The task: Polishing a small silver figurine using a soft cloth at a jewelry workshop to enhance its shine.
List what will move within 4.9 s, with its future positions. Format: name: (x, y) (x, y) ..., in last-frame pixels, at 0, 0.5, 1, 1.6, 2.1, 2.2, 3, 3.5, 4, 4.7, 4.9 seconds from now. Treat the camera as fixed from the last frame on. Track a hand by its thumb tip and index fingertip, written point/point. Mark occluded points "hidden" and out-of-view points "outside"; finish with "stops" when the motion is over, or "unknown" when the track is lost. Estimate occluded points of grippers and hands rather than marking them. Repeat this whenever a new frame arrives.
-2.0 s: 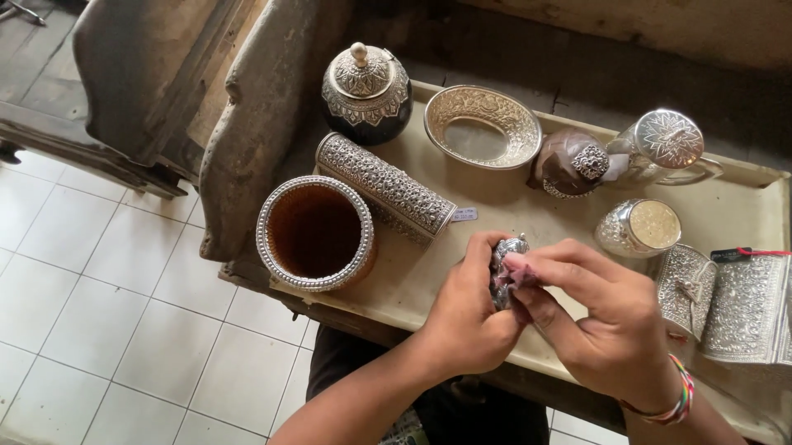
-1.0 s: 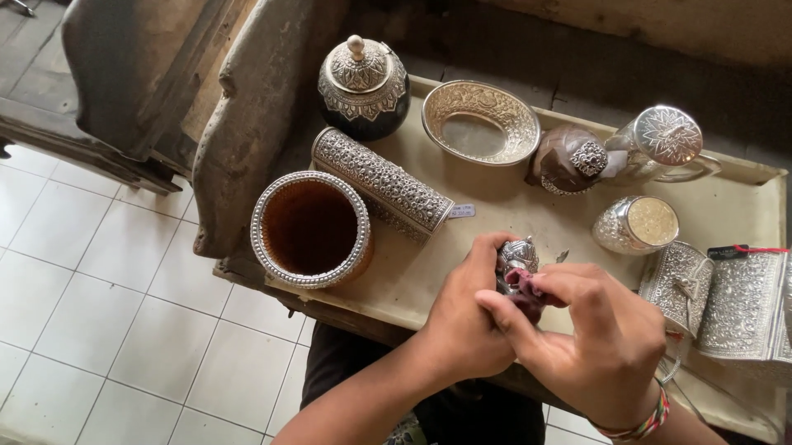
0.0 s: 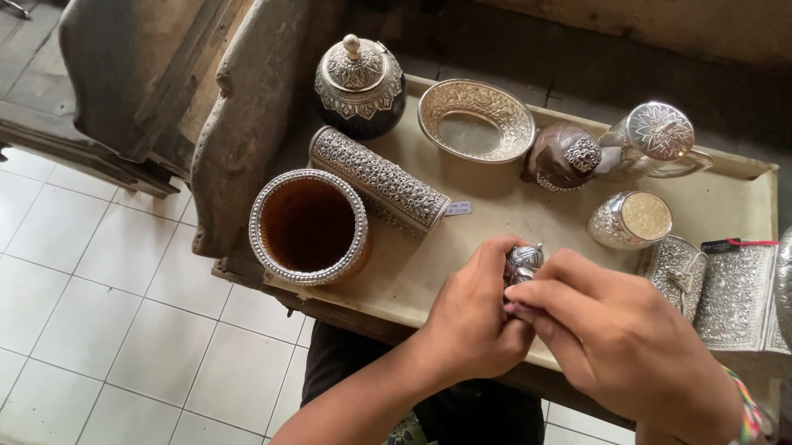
small silver figurine: (522, 265) (516, 263) (518, 261) (508, 265) (510, 254) (510, 254) (526, 266) (512, 270) (509, 263) (518, 270) (524, 284)
pink polishing cloth: (516, 308) (525, 312) (529, 302) (531, 265) (516, 288) (513, 286) (522, 291) (530, 294) (509, 296) (518, 301) (524, 325)
left hand: (519, 306)/(519, 248) (531, 303)/(518, 246) (535, 295)/(519, 247) (531, 295)/(506, 239) (528, 297)/(507, 242) (532, 296)/(511, 243) (527, 308)/(520, 253) (530, 298)/(514, 246) (519, 301)/(508, 247) (526, 308)/(516, 256) (534, 316)/(526, 267)
right hand: (519, 315)/(510, 291) (504, 306)/(519, 308) (504, 300)/(517, 285) (557, 267)/(544, 255) (530, 297)/(506, 271) (517, 298)/(498, 280) (504, 312)/(516, 304) (558, 284)/(517, 270) (508, 305)/(502, 289) (527, 318)/(522, 306) (534, 337)/(513, 324)

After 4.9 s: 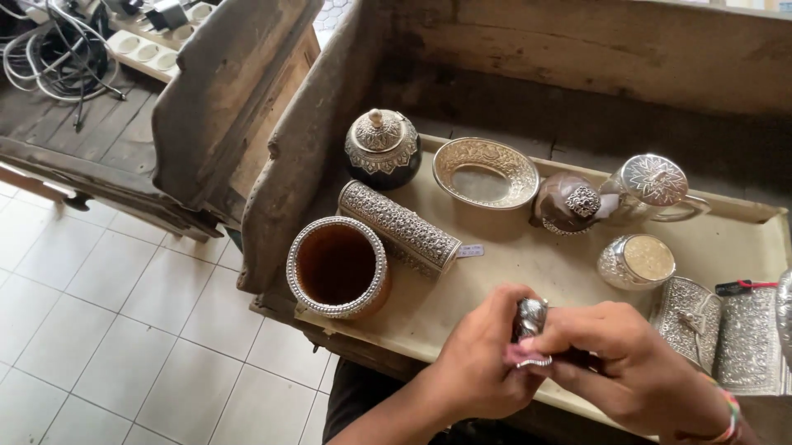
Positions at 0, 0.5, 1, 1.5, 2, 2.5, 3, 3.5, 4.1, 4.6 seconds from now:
small silver figurine: (530, 321) (528, 314) (523, 314) (518, 317) (521, 304) (529, 313) (538, 293) (545, 301) (543, 322) (543, 332)
pink polishing cloth: (526, 357) (519, 338) (531, 356) (551, 344) (516, 340) (521, 350) (529, 328) (540, 315) (542, 350) (537, 363)
left hand: (540, 352)/(531, 305) (533, 350)/(527, 303) (536, 352)/(528, 298) (534, 344)/(520, 293) (538, 337)/(525, 293) (540, 361)/(528, 297) (554, 338)/(543, 281) (543, 345)/(551, 308) (533, 354)/(522, 315) (533, 372)/(526, 323)
right hand: (535, 368)/(516, 357) (521, 354)/(531, 353) (544, 356)/(519, 345) (573, 332)/(562, 324) (548, 352)/(516, 319) (539, 356)/(524, 342) (548, 336)/(527, 316) (559, 335)/(549, 323) (543, 352)/(550, 372) (545, 368)/(553, 385)

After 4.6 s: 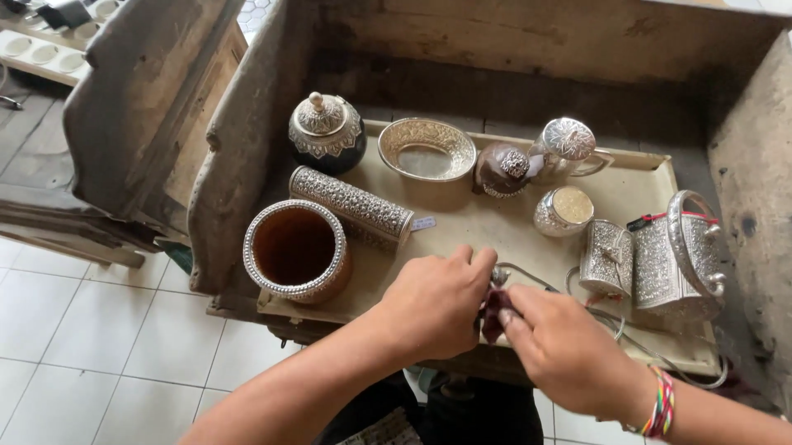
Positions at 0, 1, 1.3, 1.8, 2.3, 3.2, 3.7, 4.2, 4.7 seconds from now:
small silver figurine: (495, 284) (481, 263) (475, 248) (468, 250) (473, 255) (455, 249) (445, 245) (455, 249) (526, 181)
pink polishing cloth: (494, 313) (523, 255) (490, 243) (485, 256) (489, 266) (555, 240) (446, 249) (478, 252) (559, 147)
left hand: (491, 321)/(479, 279) (505, 293)/(494, 253) (482, 271)/(473, 225) (478, 270)/(462, 226) (481, 276)/(467, 232) (484, 265)/(458, 227) (459, 271)/(447, 226) (478, 278)/(459, 229) (540, 211)/(534, 158)
right hand: (501, 316)/(509, 330) (492, 259)/(493, 257) (493, 264)/(486, 261) (480, 280)/(489, 264) (480, 279)/(495, 280) (542, 243)/(559, 240) (463, 276)/(446, 250) (489, 255)/(482, 246) (552, 163)/(565, 135)

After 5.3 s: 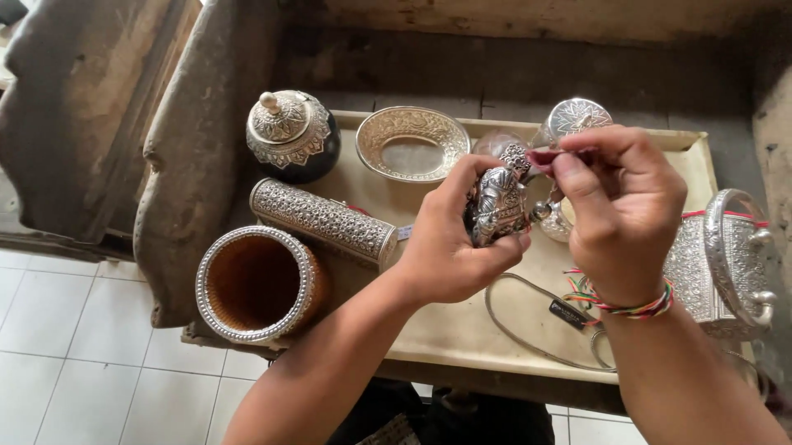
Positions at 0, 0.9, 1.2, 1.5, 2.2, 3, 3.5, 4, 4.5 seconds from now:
small silver figurine: (497, 206) (500, 212) (481, 200) (458, 178) (419, 178) (438, 128) (469, 186) (487, 209) (436, 174)
pink polishing cloth: (548, 158) (519, 166) (509, 178) (481, 177) (480, 169) (521, 130) (523, 198) (529, 231) (464, 224)
left hand: (523, 238)/(506, 180) (514, 240)/(514, 184) (508, 223)/(496, 178) (434, 167)/(484, 159) (353, 175)/(434, 148) (379, 160)/(440, 97) (405, 201)/(468, 146) (460, 316)/(486, 172) (442, 228)/(433, 141)
right hand: (568, 154)/(565, 149) (526, 192)/(525, 191) (529, 209)/(523, 205) (466, 245)/(462, 239) (433, 291)/(433, 199) (476, 295)/(483, 198) (538, 222)/(560, 193) (526, 243)/(525, 227) (478, 255)/(482, 197)

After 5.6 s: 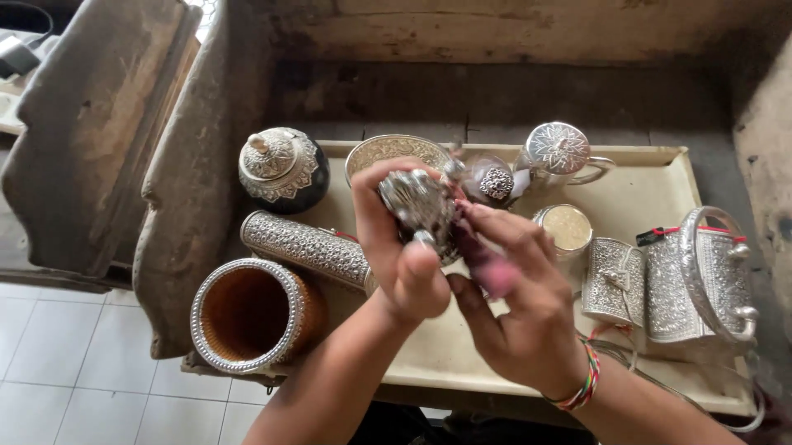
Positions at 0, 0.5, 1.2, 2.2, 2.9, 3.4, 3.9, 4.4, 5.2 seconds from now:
small silver figurine: (421, 213) (444, 209) (414, 193) (445, 208) (512, 223) (487, 224) (444, 202) (481, 222) (461, 216)
pink polishing cloth: (485, 257) (476, 250) (450, 237) (476, 238) (555, 260) (536, 240) (498, 258) (538, 220) (543, 223)
left hand: (438, 264)/(421, 177) (457, 240)/(440, 180) (377, 185)/(403, 171) (408, 235)/(429, 174) (521, 274)/(537, 184) (515, 259)/(533, 201) (484, 229)/(452, 168) (527, 236)/(479, 188) (510, 223)/(479, 166)
right hand: (461, 272)/(463, 226) (465, 265)/(462, 206) (439, 281)/(450, 213) (467, 269)/(473, 206) (511, 269)/(500, 238) (535, 235)/(527, 264) (522, 254)/(458, 225) (597, 233)/(493, 206) (662, 207)/(499, 191)

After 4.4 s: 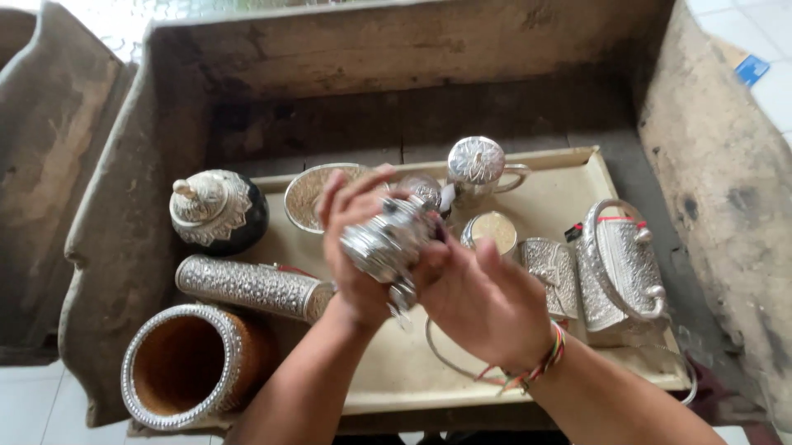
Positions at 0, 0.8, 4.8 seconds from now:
small silver figurine: (390, 244) (375, 240) (395, 408)
pink polishing cloth: (439, 235) (442, 237) (424, 409)
left hand: (434, 251)/(384, 213) (417, 241)/(387, 191) (434, 391)/(424, 355)
right hand: (487, 241)/(402, 227) (537, 210)/(400, 213) (513, 367)/(400, 404)

